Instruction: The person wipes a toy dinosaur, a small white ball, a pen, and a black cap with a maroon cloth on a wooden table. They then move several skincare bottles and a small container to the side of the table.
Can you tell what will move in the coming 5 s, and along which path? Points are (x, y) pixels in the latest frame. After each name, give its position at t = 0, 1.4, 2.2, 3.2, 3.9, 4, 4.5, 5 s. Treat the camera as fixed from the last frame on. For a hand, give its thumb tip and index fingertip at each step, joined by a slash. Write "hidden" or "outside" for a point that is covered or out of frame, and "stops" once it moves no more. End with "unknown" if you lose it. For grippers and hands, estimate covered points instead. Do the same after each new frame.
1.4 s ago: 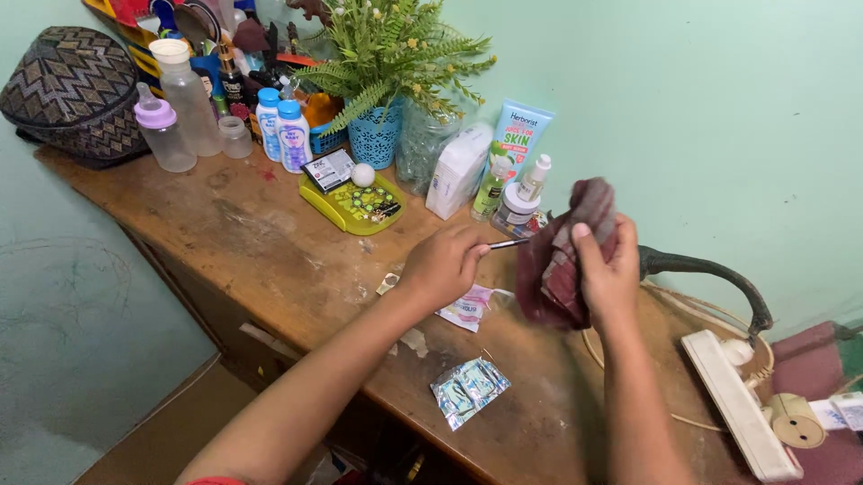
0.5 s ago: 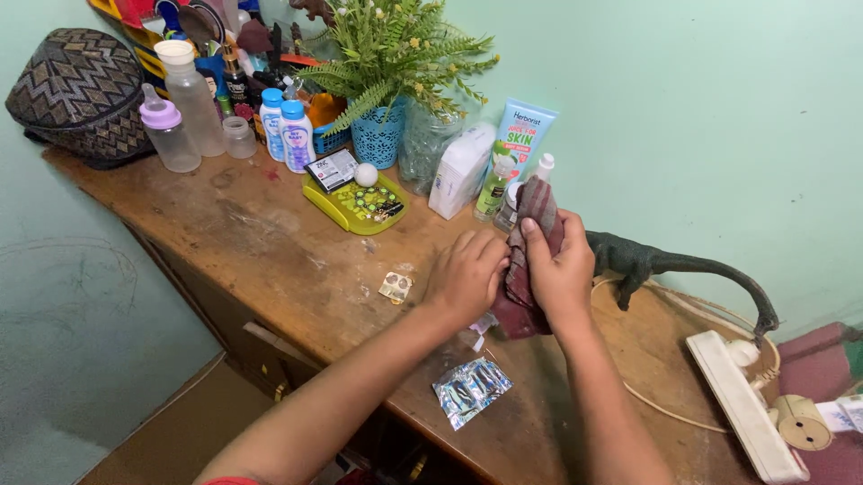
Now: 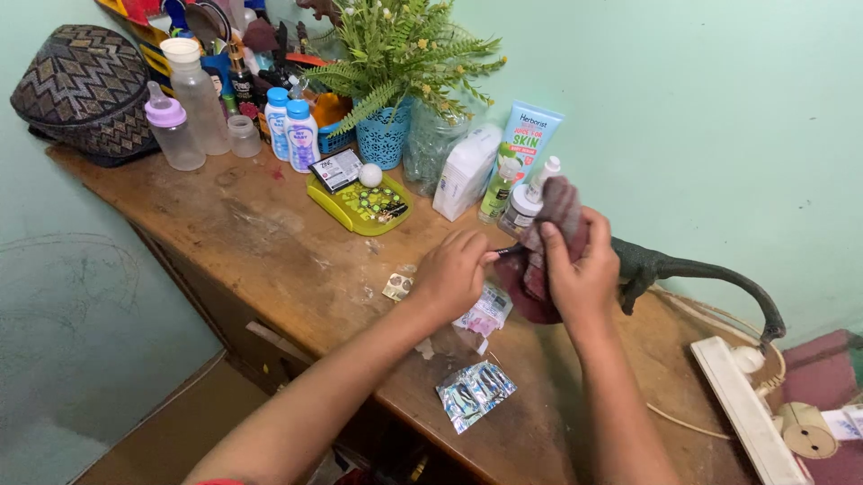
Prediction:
maroon cloth: (546, 253) (519, 254) (537, 313) (568, 300) stops
black pen: (507, 251) (461, 246) (408, 254) (436, 252) (388, 226) (376, 219) (294, 184) (253, 168)
left hand: (490, 256)/(480, 260) (444, 252)/(465, 241) (391, 268)/(401, 260) (418, 259)/(423, 263) (371, 231)/(378, 234) (357, 223)/(364, 227) (270, 189)/(280, 189) (232, 178)/(244, 180)
right hand: (548, 229)/(574, 211) (507, 221)/(528, 214) (510, 279)/(533, 266) (459, 249)/(460, 224) (406, 225)/(399, 224) (393, 218)/(388, 216) (316, 182)/(311, 181) (267, 161)/(268, 157)

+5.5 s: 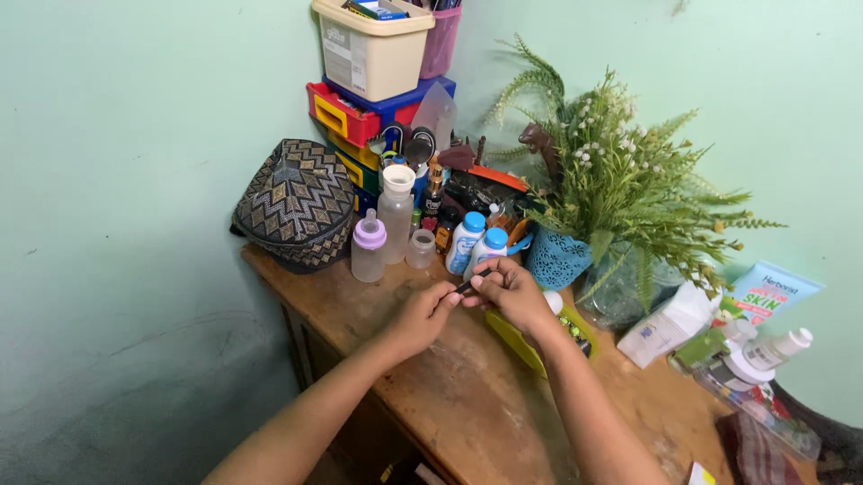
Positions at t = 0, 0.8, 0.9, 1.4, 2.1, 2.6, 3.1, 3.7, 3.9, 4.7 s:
black pen: (467, 284) (466, 265) (468, 260) (463, 222) (473, 125) (459, 124) (438, 138) (422, 144) (421, 145) hidden
left hand: (456, 296)/(459, 299) (467, 275)/(472, 278) (461, 275)/(468, 278) (452, 242)/(462, 233) (438, 140)/(446, 128) (410, 119)/(421, 123) (409, 122)/(421, 121) (406, 122)/(417, 122) (400, 120)/(411, 118) (349, 100)/(357, 99)
right hand: (472, 280)/(472, 269) (474, 257)/(476, 245) (476, 254)/(479, 239) (485, 200)/(497, 179) (502, 118)/(520, 106) (487, 116)/(506, 102) (448, 131)/(458, 109) (431, 142)/(427, 128) (433, 142)/(428, 124) (412, 116)/(407, 103)

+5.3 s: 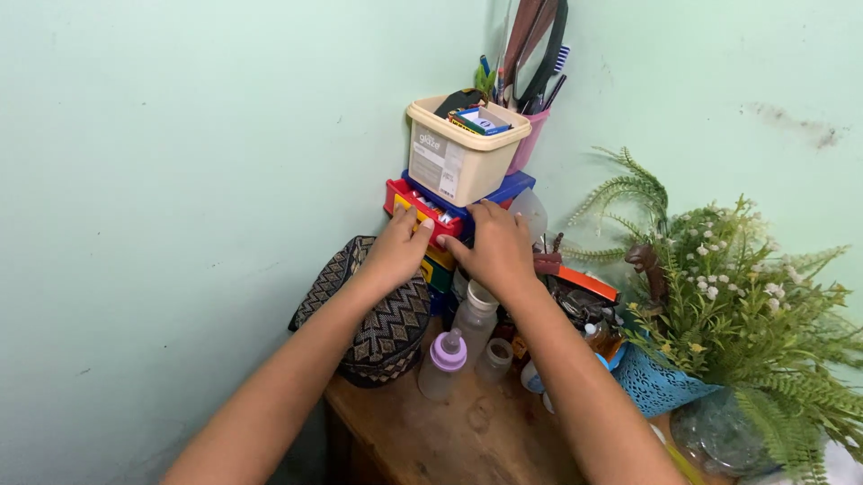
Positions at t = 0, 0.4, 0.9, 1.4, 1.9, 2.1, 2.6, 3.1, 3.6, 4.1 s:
red drawer with yellow handle: (421, 212) (419, 216) (419, 216) (419, 215) (417, 214) (413, 215) (405, 236) stops
zigzag patterned hat: (371, 313) (371, 313) (371, 313) (371, 313) (371, 313) (371, 313) (371, 313) (355, 320) (362, 322) (349, 317)
left hand: (429, 219)/(413, 207) (427, 223)/(415, 212) (424, 218)/(418, 209) (427, 218)/(423, 207) (430, 216)/(427, 205) (429, 220)/(426, 207) (423, 244)/(428, 226) (408, 306)/(409, 272) (399, 305)/(405, 273) (421, 345)/(410, 297)
right hand: (448, 240)/(470, 209) (452, 239)/(469, 213) (453, 232)/(470, 214) (458, 231)/(468, 214) (461, 229)/(467, 216) (458, 229)/(466, 217) (471, 255)/(470, 229) (492, 267)/(483, 246) (516, 287)/(514, 273) (471, 322)/(477, 294)

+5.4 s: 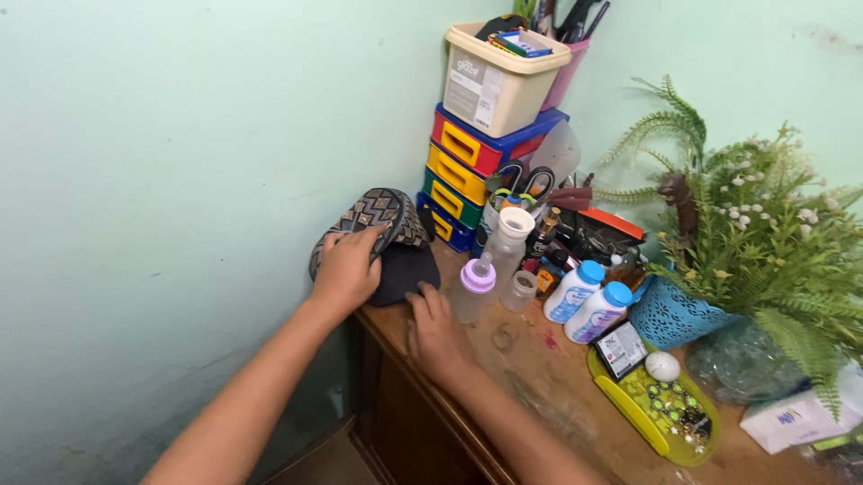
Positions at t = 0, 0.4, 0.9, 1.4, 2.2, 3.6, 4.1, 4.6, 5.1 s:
zigzag patterned hat: (371, 229) (359, 231) (349, 172) (356, 127) (469, 141) (595, 364) (582, 365) (571, 384) (560, 381)
black baseball cap: (405, 272) (393, 270) (389, 243) (435, 196) (578, 209) (727, 404) (785, 414) (751, 394) (746, 433)
left hand: (375, 255)/(386, 229) (358, 252)/(397, 234) (340, 209)/(382, 195) (312, 174)/(354, 138) (417, 216)/(485, 187) (608, 417)/(653, 416) (592, 412)/(630, 404) (619, 482)/(625, 435) (750, 484)/(686, 397)
right hand: (415, 324)/(410, 297) (412, 288)/(411, 261) (425, 299)/(427, 250) (480, 278)/(482, 242) (607, 297)/(604, 309) (834, 470)/(850, 456) outside (852, 459)/outside (808, 474)/(843, 453)

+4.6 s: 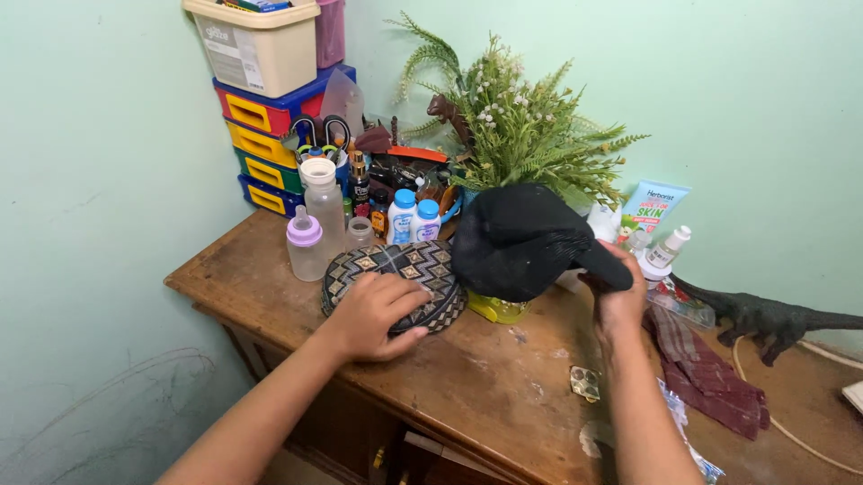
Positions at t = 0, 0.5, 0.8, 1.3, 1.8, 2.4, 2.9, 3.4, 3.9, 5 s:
maroon cloth: (705, 377) (705, 377) (705, 377) (681, 349) (635, 280) (524, 326) (550, 293) (494, 329) (506, 325) (531, 338)
black baseball cap: (529, 242) (499, 261) (488, 272) (500, 335) (506, 347) (492, 356) (500, 347) (491, 358) (484, 356) (491, 353)
left hand: (426, 333)/(430, 300) (498, 290)/(470, 256) (472, 284)/(470, 264) (477, 333)/(483, 318) (479, 338)/(480, 320) (470, 341)/(476, 316) (474, 341)/(477, 314) (466, 344)/(472, 305) (468, 332)/(469, 295) (466, 329)/(460, 291)
right hand: (594, 261)/(607, 242) (554, 277)/(563, 251) (566, 297)/(572, 254) (648, 339)/(668, 318) (644, 295)/(647, 261) (477, 325)/(477, 297) (551, 275)/(547, 254) (488, 313)/(481, 287) (503, 307)/(501, 289) (530, 347)/(493, 342)

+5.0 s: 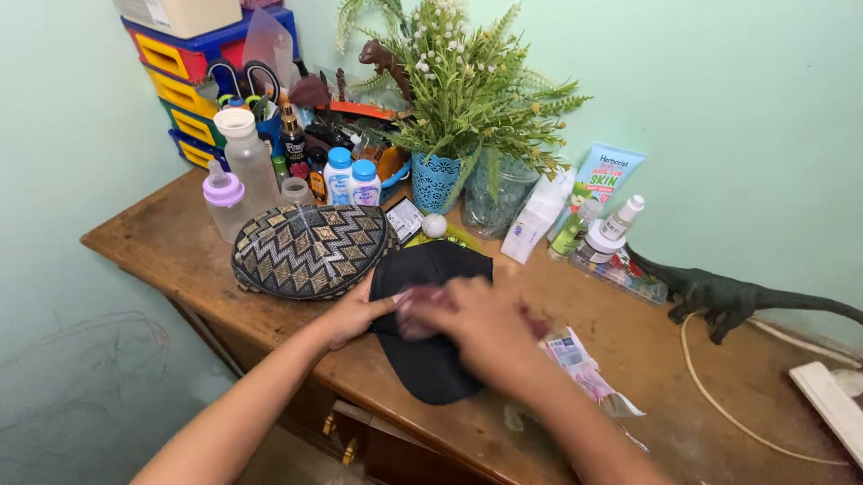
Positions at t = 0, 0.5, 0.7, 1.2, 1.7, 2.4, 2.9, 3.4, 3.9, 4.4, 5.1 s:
maroon cloth: (438, 310) (492, 307) (453, 305) (433, 317) (473, 287) (465, 332) (530, 313) (485, 310) (508, 314) (559, 311) (538, 347)
black baseball cap: (429, 326) (435, 319) (428, 322) (424, 318) (430, 317) (432, 314) (437, 315) (434, 322) (448, 324) (473, 310) (468, 302)
left hand: (403, 300)/(401, 261) (402, 298)/(405, 266) (401, 299)/(404, 269) (404, 302)/(404, 261) (401, 295)/(400, 257) (404, 298)/(400, 258) (404, 297)/(397, 260) (416, 309)/(405, 266) (428, 317)/(409, 273) (459, 309)/(469, 263) (471, 357)/(489, 362)
right hand: (449, 320)/(411, 314) (512, 315)/(475, 308) (471, 323)/(444, 309) (424, 346)/(420, 319) (462, 316)/(465, 285) (459, 341)/(457, 314) (521, 293)/(523, 270) (476, 300)/(473, 278) (483, 291)/(485, 258) (515, 259)/(509, 237) (479, 280)/(478, 259)

